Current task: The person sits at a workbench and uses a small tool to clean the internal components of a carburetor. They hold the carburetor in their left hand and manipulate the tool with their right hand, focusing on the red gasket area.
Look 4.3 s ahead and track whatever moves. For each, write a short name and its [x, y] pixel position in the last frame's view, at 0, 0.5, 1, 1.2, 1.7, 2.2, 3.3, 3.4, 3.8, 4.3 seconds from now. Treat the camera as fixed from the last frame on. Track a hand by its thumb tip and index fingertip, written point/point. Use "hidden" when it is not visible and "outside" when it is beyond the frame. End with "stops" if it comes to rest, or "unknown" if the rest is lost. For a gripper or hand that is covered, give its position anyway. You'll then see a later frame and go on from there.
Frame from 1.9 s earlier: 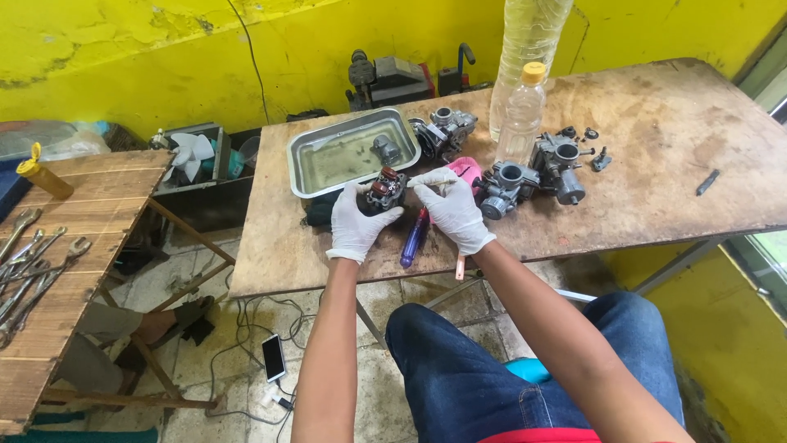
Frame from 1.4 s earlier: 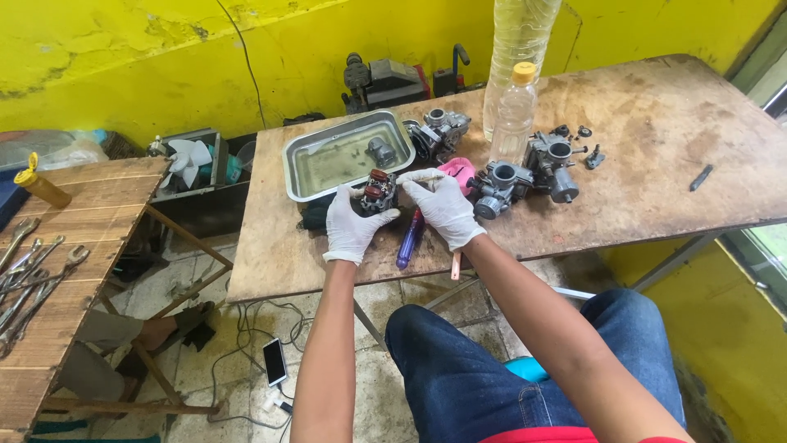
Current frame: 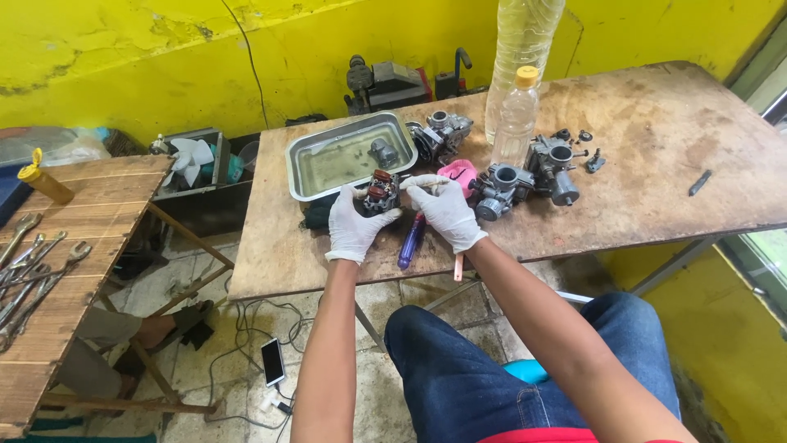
thin metal pick tool: [424, 186] [426, 184] [424, 173] [424, 170] [423, 174] stops

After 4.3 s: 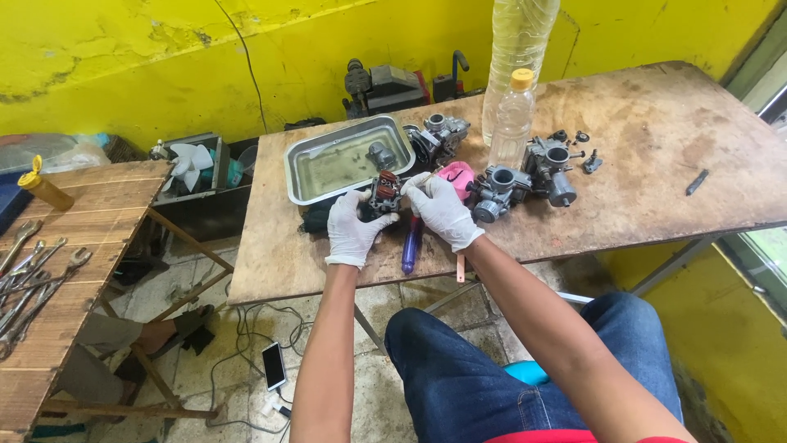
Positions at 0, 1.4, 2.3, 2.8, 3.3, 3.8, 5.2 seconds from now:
left hand: [398, 220]/[369, 198] [399, 218]/[372, 193] [393, 208]/[380, 179] stops
right hand: [405, 185]/[401, 192] [410, 184]/[409, 185] stops

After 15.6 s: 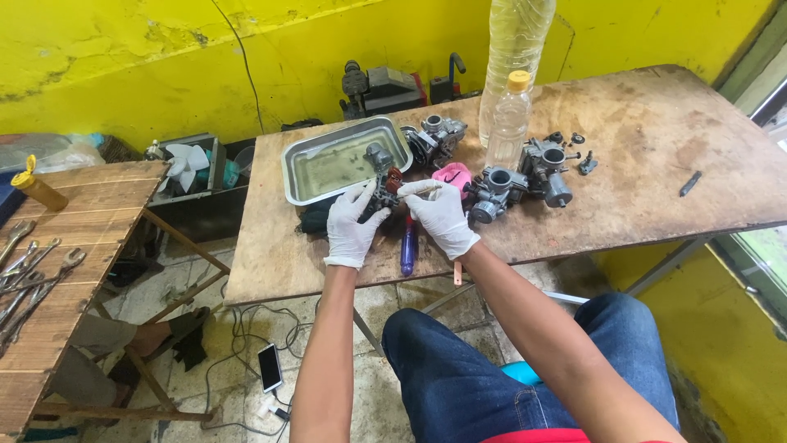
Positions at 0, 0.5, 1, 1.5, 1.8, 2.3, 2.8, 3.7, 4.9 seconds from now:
right hand: [401, 194]/[400, 184] [401, 196]/[399, 188] [406, 198]/[404, 195] [416, 195]/[407, 188] [429, 178]/[415, 185] [429, 175]/[416, 185] [424, 196]/[413, 188] [409, 201]/[406, 194] [408, 204]/[405, 196]

